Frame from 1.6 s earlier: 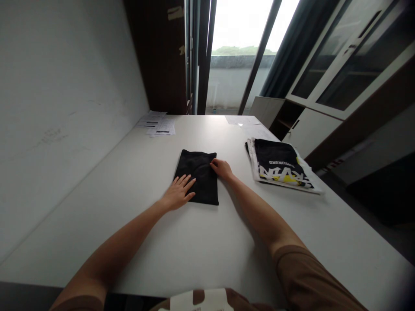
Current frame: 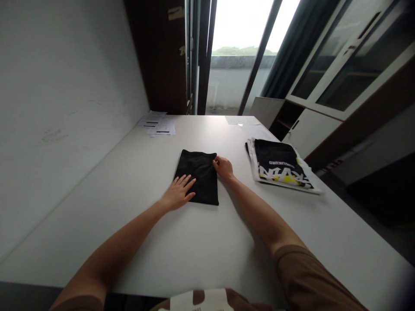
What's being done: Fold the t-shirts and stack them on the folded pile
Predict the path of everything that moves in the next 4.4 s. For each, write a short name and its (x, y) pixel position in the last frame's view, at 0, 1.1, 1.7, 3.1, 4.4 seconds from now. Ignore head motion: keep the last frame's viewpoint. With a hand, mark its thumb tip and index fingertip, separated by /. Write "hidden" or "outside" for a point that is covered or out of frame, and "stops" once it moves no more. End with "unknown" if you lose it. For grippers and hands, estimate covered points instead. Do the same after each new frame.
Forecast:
right hand: (214, 161)/(214, 163) (211, 163)/(214, 156) (208, 163)/(205, 159) (210, 164)/(210, 158) (207, 195)/(206, 180)

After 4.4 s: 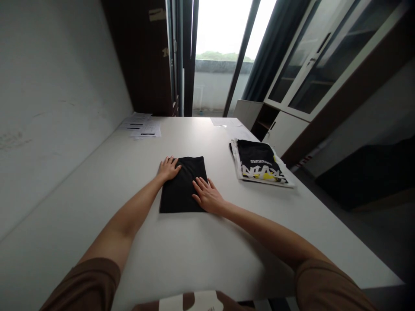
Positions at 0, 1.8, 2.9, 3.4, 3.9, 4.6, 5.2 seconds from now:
black folded t-shirt: (184, 185) (186, 188) (191, 191) (192, 192) (194, 194) (237, 159) (257, 159)
right hand: (193, 197)/(192, 183) (199, 177)/(192, 173) (190, 179)/(190, 178) (191, 177)/(189, 181) (188, 177)/(188, 173) (243, 143)/(238, 139) (261, 141)/(264, 142)

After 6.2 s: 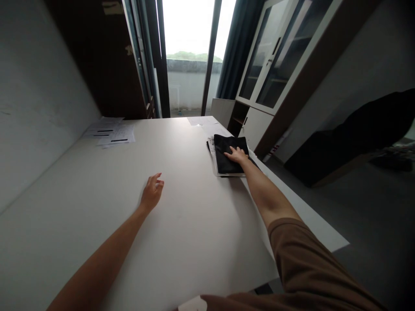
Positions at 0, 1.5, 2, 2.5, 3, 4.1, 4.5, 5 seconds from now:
left hand: (162, 182)/(163, 175) (155, 194)/(156, 182) (160, 198)/(160, 183) unknown
right hand: (224, 152)/(231, 147) (168, 190)/(166, 177) (167, 197)/(166, 182) stops

